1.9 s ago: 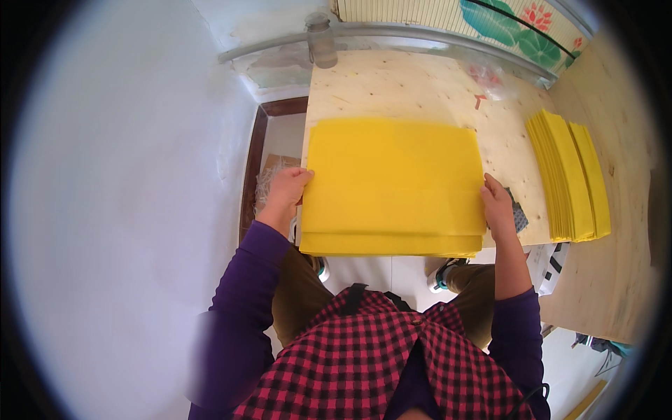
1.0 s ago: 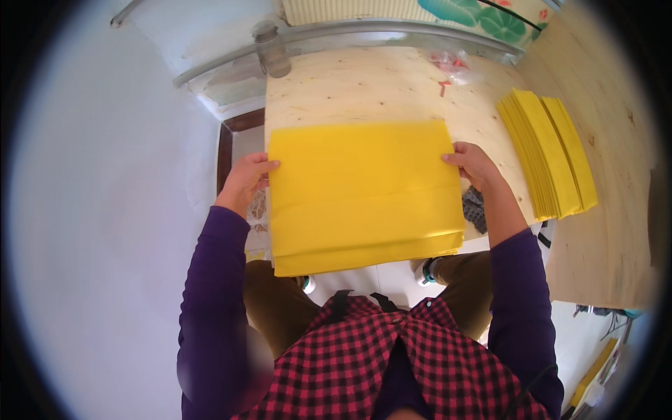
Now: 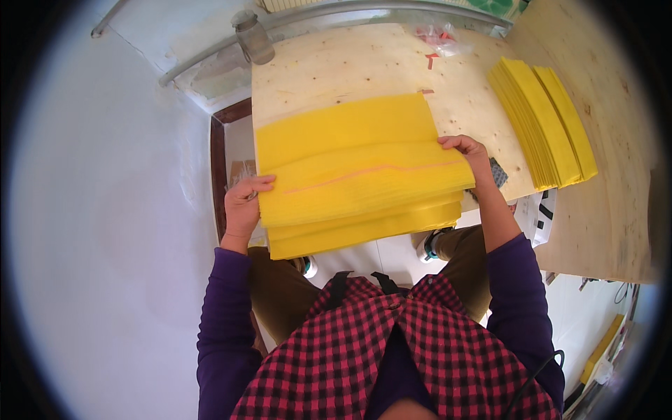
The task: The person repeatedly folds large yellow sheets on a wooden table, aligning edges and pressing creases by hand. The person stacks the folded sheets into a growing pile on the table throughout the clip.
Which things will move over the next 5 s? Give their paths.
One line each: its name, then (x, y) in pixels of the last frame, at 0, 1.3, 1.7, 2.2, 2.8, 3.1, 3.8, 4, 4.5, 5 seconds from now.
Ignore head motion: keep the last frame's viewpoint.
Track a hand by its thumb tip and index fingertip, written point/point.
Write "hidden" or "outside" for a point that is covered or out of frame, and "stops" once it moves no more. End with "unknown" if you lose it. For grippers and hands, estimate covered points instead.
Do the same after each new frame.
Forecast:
left hand: (268, 191)/(270, 187) (268, 192)/(270, 190) (272, 189)/(272, 187) (272, 190)/(272, 189) (266, 189)/(270, 188) (246, 182)/(251, 171) (349, 173)/(322, 148) (350, 173)/(322, 148) (349, 177)/(332, 149) (337, 177)/(305, 152)
right hand: (444, 150)/(444, 146) (446, 144)/(449, 146) (448, 138)/(448, 145) (450, 129)/(452, 124) (369, 179)/(382, 141) unknown

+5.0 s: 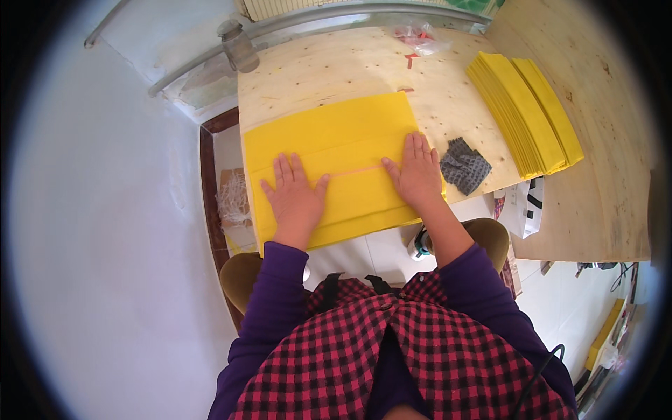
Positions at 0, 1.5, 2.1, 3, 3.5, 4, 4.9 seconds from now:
yellow sheet with pink stripe: (350, 184) (349, 179) (352, 181) (353, 188) (379, 212) (403, 230) (529, 134)
left hand: (322, 177)/(291, 155) (330, 171)/(298, 147) (331, 170)/(299, 147) (350, 236)/(357, 225) (353, 237)/(371, 228) (358, 233)/(365, 209) (523, 112)/(526, 109)
right hand: (385, 160)/(412, 135) (343, 166)/(364, 131) (400, 142)/(409, 118) (407, 162)/(405, 151) (443, 216)/(449, 204) (476, 251)/(481, 236) (561, 185)/(559, 180)

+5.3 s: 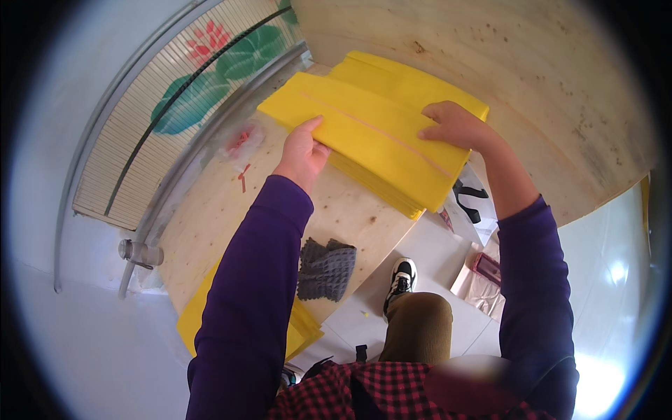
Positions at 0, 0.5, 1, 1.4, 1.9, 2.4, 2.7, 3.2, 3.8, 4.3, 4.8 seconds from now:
yellow sheet with pink stripe: (370, 134) (369, 140) (372, 140) (380, 143) (380, 144) (378, 144) (363, 137) stops
gray knitted cloth: (326, 270) (326, 270) (326, 270) (326, 270) (326, 270) (326, 270) (326, 270) (320, 269) (328, 235) (323, 246) (323, 246)
large plain yellow sheet: (202, 313) (202, 313) (202, 313) (202, 313) (202, 313) (202, 313) (202, 313) (202, 313) (202, 313) (202, 313) (220, 346)
left hand: (318, 116)/(319, 110) (316, 123)/(305, 113) (296, 127)/(274, 120) (288, 114)/(271, 114) (282, 114)/(269, 115) (281, 116)/(273, 114) (246, 124)/(245, 116) (159, 313)/(155, 295) (177, 380)/(173, 368) (212, 374)/(209, 369) (194, 341)/(192, 335)
right hand: (424, 136)/(430, 127) (419, 136)/(420, 119) (458, 156)/(466, 130) (462, 181)/(475, 159) (460, 172)/(473, 153) (454, 173)/(467, 151) (434, 204)/(451, 176) (331, 270)/(322, 258) (326, 216)/(336, 215) (275, 313)/(271, 307) (251, 277)/(250, 270)

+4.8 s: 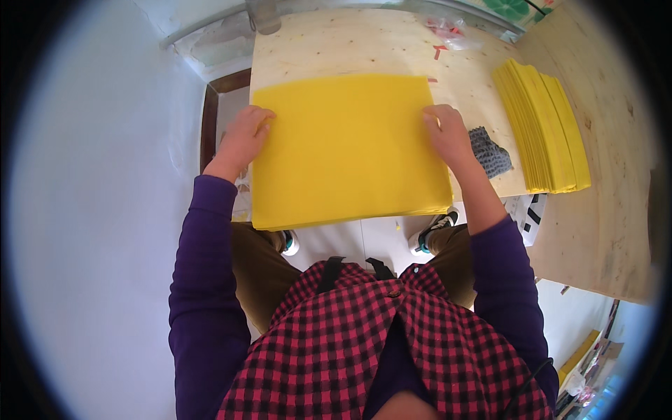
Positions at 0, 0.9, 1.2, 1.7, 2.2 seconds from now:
left hand: (265, 127)/(270, 118) (269, 127)/(276, 119) (268, 162)/(275, 153) (270, 160)/(274, 153) (265, 151)/(270, 142)
right hand: (426, 119)/(425, 113) (420, 118)/(421, 109) (425, 152)/(425, 141) (421, 152)/(423, 140) (428, 140)/(431, 131)

